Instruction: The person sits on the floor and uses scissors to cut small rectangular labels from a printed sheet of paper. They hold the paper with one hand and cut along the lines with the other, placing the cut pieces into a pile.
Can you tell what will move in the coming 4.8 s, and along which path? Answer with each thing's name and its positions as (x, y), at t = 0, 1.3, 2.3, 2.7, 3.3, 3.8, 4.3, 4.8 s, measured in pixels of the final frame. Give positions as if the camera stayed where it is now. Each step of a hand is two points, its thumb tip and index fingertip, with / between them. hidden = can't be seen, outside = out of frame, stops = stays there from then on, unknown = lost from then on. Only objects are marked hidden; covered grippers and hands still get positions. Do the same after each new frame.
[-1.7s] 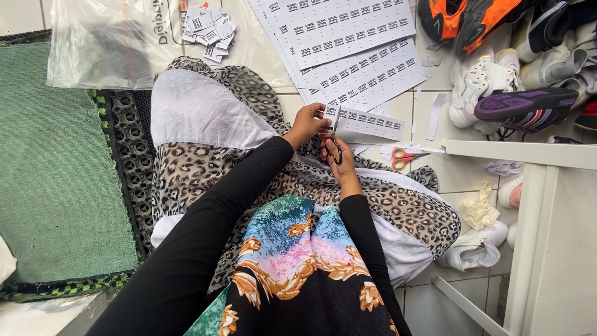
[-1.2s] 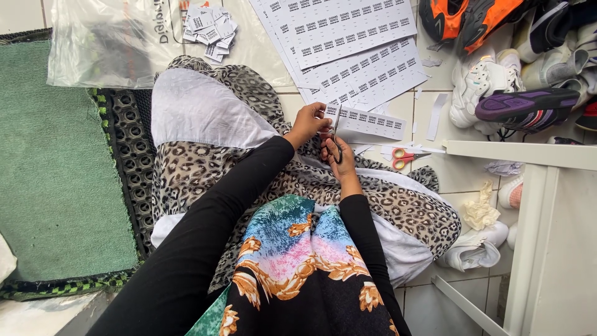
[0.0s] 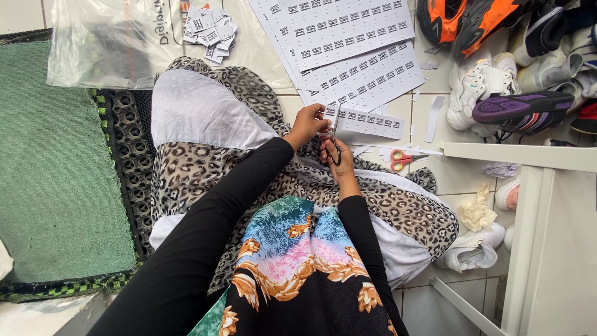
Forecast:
black-handled scissors: (334, 137) (335, 137) (339, 137) (346, 136) (351, 137) (364, 138) (363, 149) (337, 158)
printed paper label strip: (364, 126) (366, 129) (371, 134) (371, 134) (371, 134) (371, 134) (375, 132) (352, 115)
small cut paper label: hidden hidden (334, 123) (327, 127) (280, 62) hidden hidden hidden
left hand: (329, 122)/(328, 111) (331, 127)/(333, 116) (331, 129)/(331, 118) (328, 118)/(328, 114) (274, 66)/(277, 66) (324, 101)/(323, 81) (332, 127)/(338, 122) (320, 117)/(320, 111)
right hand: (327, 139)/(324, 137) (329, 137)/(326, 141) (329, 136)/(329, 140) (332, 137)/(333, 134) (335, 139)/(338, 135) (350, 137)/(353, 135) (346, 152)/(351, 151) (325, 161)/(327, 160)

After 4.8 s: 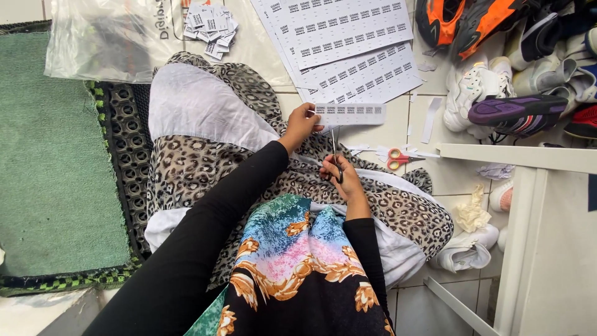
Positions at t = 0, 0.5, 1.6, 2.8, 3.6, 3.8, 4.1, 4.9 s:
black-handled scissors: (335, 157) (335, 147) stops
printed paper label strip: (350, 114) (355, 121) (358, 129) stops
left hand: (319, 116)/(319, 110) (327, 126)/(325, 118) (329, 130)/(327, 122) stops
right hand: (323, 160)/(325, 159) (326, 151)/(324, 150) stops

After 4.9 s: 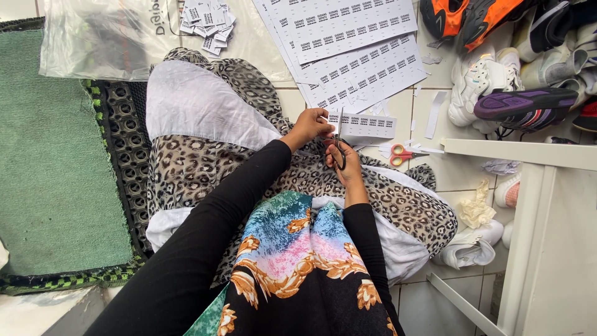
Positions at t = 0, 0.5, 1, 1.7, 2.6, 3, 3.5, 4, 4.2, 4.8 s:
black-handled scissors: (338, 140) (339, 139) (340, 139) (342, 138) (351, 138) (351, 138) (363, 139) (363, 140) (366, 142) (389, 149)
small cut paper label: hidden hidden (335, 125) (336, 128) (326, 110) (230, 12) hidden hidden hidden hidden
left hand: (332, 128)/(332, 120) (333, 131)/(334, 122) (334, 133)/(334, 124) (334, 136)/(334, 126) (322, 108)/(323, 105) (234, 18)/(209, 28) (324, 111)/(331, 97) (328, 129)/(333, 125) (324, 128)/(328, 124) (350, 146)/(362, 130)
right hand: (329, 144)/(327, 142) (330, 142)/(328, 141) (331, 141)/(328, 140) (330, 142)/(330, 142) (335, 142)/(339, 137) (335, 142)/(337, 138) (348, 138)/(354, 135) (346, 138)/(353, 136) (349, 139)/(357, 136) (376, 141)/(384, 140)

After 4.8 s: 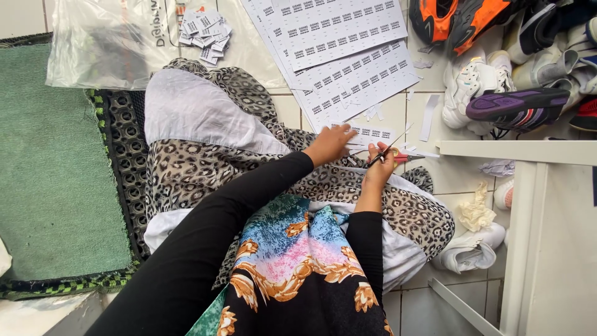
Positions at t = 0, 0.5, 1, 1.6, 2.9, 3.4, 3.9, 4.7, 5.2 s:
black-handled scissors: (384, 152) (369, 146) (365, 141) (378, 143) (371, 124) (338, 169) (331, 156) (331, 149) (331, 148)
printed paper label strip: (366, 137) (357, 132) (357, 132) (358, 124) (312, 76) (351, 111) (350, 113) (348, 128) (349, 129)
left hand: (346, 150)/(357, 134) (303, 78)/(303, 56) (315, 86)/(316, 68) (327, 131)/(331, 121) (295, 90)/(294, 81) (320, 117)/(323, 111) (318, 119)/(318, 114) (327, 131)/(326, 125) (327, 131)/(325, 126)
right hand: (371, 144)/(379, 143) (350, 148)/(362, 148) (347, 145)/(359, 141) (361, 147)/(378, 143) (357, 124)/(373, 124) (325, 166)/(334, 161) (316, 165)/(323, 162) (321, 152)/(320, 151) (320, 153)/(319, 149)

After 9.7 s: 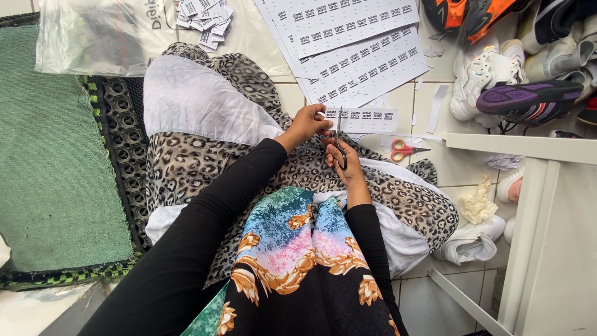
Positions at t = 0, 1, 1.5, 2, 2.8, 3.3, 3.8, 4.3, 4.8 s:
black-handled scissors: (338, 140) (337, 139) (338, 139) (339, 140) (343, 138) (356, 137) (353, 138) (348, 140) (336, 147)
printed paper label strip: (360, 120) (357, 122) (356, 124) (360, 129) (360, 130) (360, 130) (356, 124) (349, 119) (346, 100)
small cut paper label: hidden hidden hidden (334, 126) (218, 21) hidden hidden hidden hidden
left hand: (331, 124)/(331, 115) (331, 126)/(332, 119) (333, 128)/(332, 122) (333, 132)/(332, 126) (235, 14)/(202, 24) (333, 137)/(337, 112) (327, 135)/(333, 112) (325, 120)/(324, 109) (322, 105)/(318, 102)
right hand: (327, 145)/(326, 141) (328, 143)/(326, 142) (328, 142)/(326, 144) (328, 142)/(327, 142) (331, 141)/(330, 140) (344, 135)/(343, 136) (338, 137)/(339, 137) (332, 141)/(335, 140) (322, 150)/(325, 149)

